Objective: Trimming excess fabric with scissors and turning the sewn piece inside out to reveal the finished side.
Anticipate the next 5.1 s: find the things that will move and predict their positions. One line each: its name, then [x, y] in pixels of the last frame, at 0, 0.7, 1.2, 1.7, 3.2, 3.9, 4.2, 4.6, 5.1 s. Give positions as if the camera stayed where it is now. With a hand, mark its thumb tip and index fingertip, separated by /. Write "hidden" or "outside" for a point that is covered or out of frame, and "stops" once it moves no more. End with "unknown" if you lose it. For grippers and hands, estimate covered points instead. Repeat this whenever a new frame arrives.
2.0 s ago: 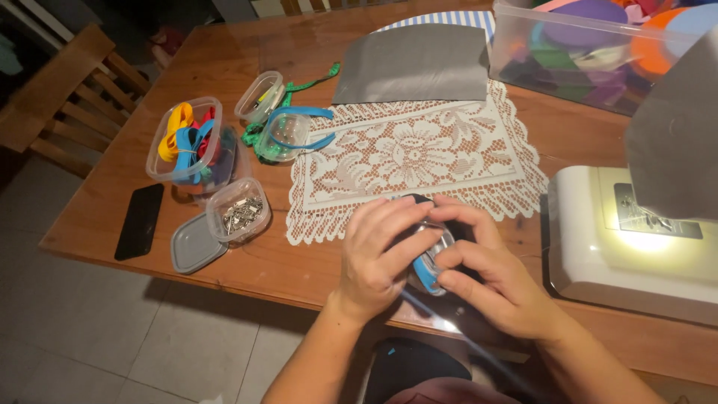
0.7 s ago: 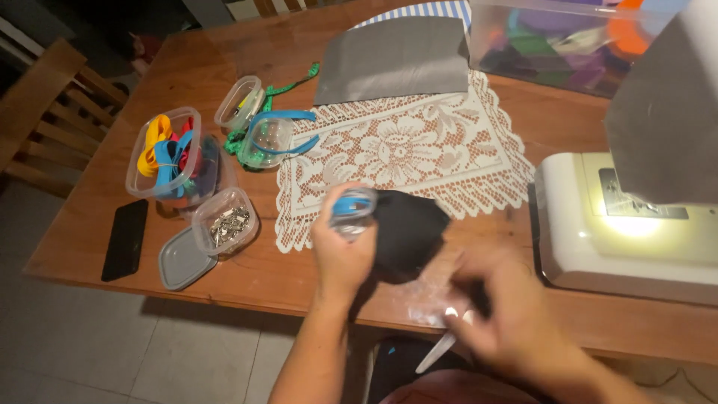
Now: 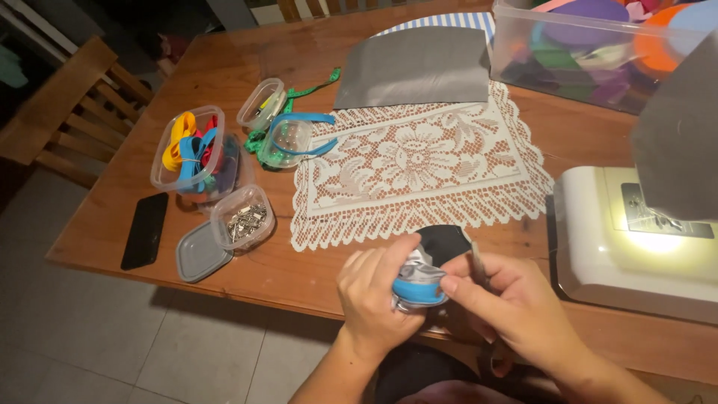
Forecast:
black and silver fabric pouch with blue zipper: [426, 269] [437, 255] [437, 248] [437, 255] [411, 258] [403, 244] [384, 233] [373, 236] [370, 235]
scissors with black and red handles: [485, 292] [495, 301] [451, 307] [438, 307] [599, 326] [572, 313] [524, 272] [497, 301] [493, 292]
left hand: [426, 275]/[418, 239] [451, 304]/[441, 301] [403, 300]/[398, 280] [389, 296]/[389, 282] [445, 308]/[437, 295] [448, 286]/[436, 280] [430, 261]/[422, 263] [407, 275]/[400, 261] [408, 275]/[402, 260]
right hand: [445, 280]/[439, 288] [457, 285]/[458, 292] [423, 304]/[431, 312] [420, 305]/[429, 314] [490, 319]/[486, 287] [466, 290]/[463, 267] [491, 296]/[491, 260] [524, 328]/[535, 306] [524, 319]/[542, 314]

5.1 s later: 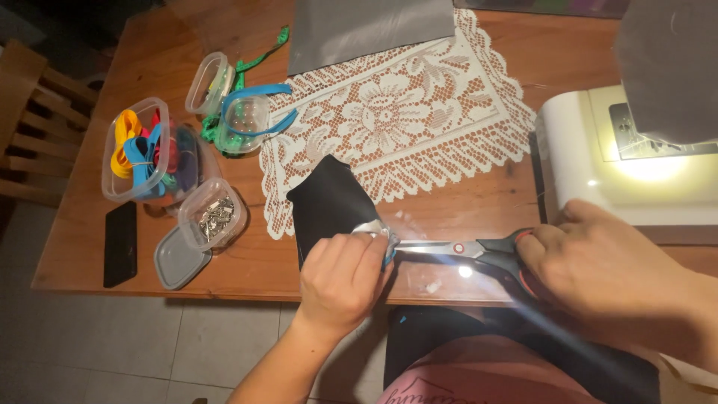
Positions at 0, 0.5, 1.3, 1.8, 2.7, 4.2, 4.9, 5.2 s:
black and silver fabric pouch with blue zipper: [342, 219] [342, 218] [342, 242] [337, 217] [336, 209] [361, 235] stops
scissors with black and red handles: [491, 251] [488, 242] [482, 237] [484, 220] [451, 195] stops
left hand: [391, 256]/[383, 239] [388, 260]/[380, 236] [378, 227]/[370, 239] [391, 257]/[388, 242] [376, 253]/[384, 230] [380, 255]/[379, 255] [395, 248]/[396, 258] [392, 259]/[397, 256]
right hand: [528, 275]/[546, 267] [531, 256]/[550, 253] [546, 217]/[561, 247] [570, 240]/[556, 247] [478, 215]/[486, 216] [406, 250]/[410, 250] [410, 256]/[404, 248] [420, 257]/[424, 252]

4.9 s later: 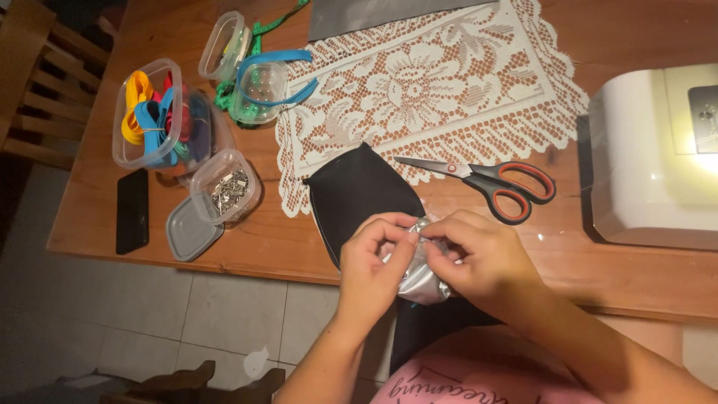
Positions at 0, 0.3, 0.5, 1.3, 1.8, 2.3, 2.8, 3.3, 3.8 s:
black and silver fabric pouch with blue zipper: [379, 222] [376, 222] [381, 220] [389, 237] [416, 209] [421, 215] [422, 205] [421, 216] [452, 250]
left hand: [413, 237]/[413, 247] [409, 248]/[415, 245] [405, 252]/[417, 243] [363, 242]/[368, 251] [423, 247]/[380, 237] [372, 207]/[377, 222] [371, 181]/[380, 197] [456, 266]/[483, 202] [445, 236]/[448, 171]
right hand: [428, 245]/[422, 236] [438, 247]/[441, 242] [440, 245]/[437, 243] [446, 275]/[446, 277] [439, 265]/[470, 265] [446, 276]/[449, 260] [445, 289]/[458, 275] [461, 257]/[456, 247] [494, 280]/[512, 283]

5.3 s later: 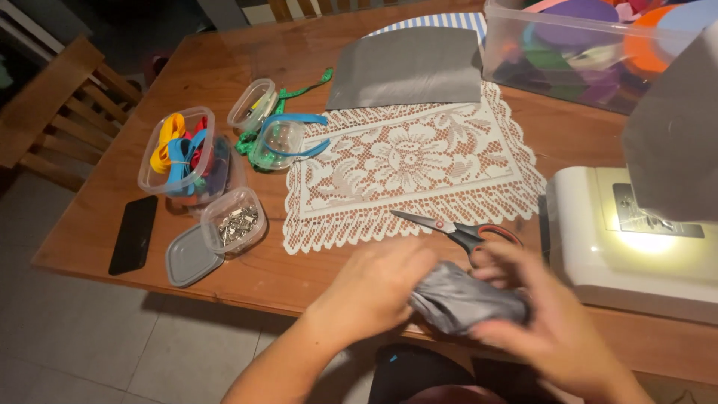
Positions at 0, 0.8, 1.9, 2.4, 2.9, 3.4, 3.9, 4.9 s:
black and silver fabric pouch with blue zipper: [460, 299] [457, 275] [467, 268] [426, 290] [436, 281] [437, 274] [444, 303] [432, 377]
left hand: [410, 286]/[434, 262] [442, 266]/[441, 236] [445, 288]/[428, 259] [384, 255]/[400, 256] [430, 283]/[428, 268] [428, 268]/[436, 270] [429, 271]/[432, 274] [418, 365]/[431, 352]
right hand: [488, 312]/[484, 257] [474, 324]/[476, 276] [470, 298]/[457, 277] [468, 322]/[453, 281] [437, 301]/[451, 280] [460, 282]/[465, 283] [460, 311]/[469, 316] [455, 376]/[447, 343]

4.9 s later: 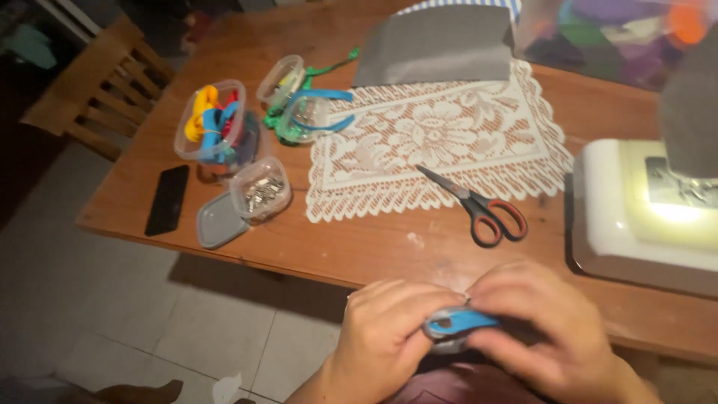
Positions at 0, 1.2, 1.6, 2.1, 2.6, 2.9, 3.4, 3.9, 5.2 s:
black and silver fabric pouch with blue zipper: [458, 328] [452, 373] [459, 374] [462, 367] [463, 373] [461, 373] [459, 366] [461, 358] [467, 363]
left hand: [444, 314]/[458, 303] [453, 358]/[450, 364] [471, 375]/[464, 373] [464, 372]/[460, 370] [461, 372]/[456, 383] [458, 372]/[452, 381] [468, 375]/[453, 385] [457, 378]/[439, 390] [472, 374]/[453, 378]
right hand: [480, 330]/[474, 299] [468, 380]/[461, 355] [477, 381]/[481, 391] [481, 375]/[483, 390] [485, 375]/[480, 393] [479, 383]/[477, 371] [478, 380]/[493, 398] [471, 378]/[490, 393] [483, 376]/[492, 382]

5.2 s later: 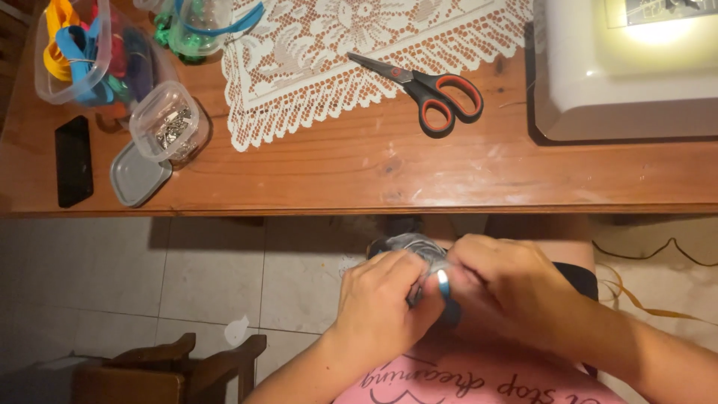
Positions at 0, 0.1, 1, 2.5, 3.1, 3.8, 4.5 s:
black and silver fabric pouch with blue zipper: [430, 267] [432, 267] [435, 270] [429, 268] [425, 286] [405, 120] [410, 67]
left hand: [434, 277]/[415, 286] [432, 275]/[415, 284] [430, 278]/[420, 287] [430, 278]/[410, 291] [413, 297]/[382, 318] [399, 191]/[386, 190] [341, 148]/[348, 158]
right hand: [447, 276]/[459, 280] [455, 270]/[461, 278] [460, 286]/[451, 288] [443, 286]/[481, 292] [455, 290]/[496, 311] [467, 198]/[492, 192] [474, 143]/[479, 127]

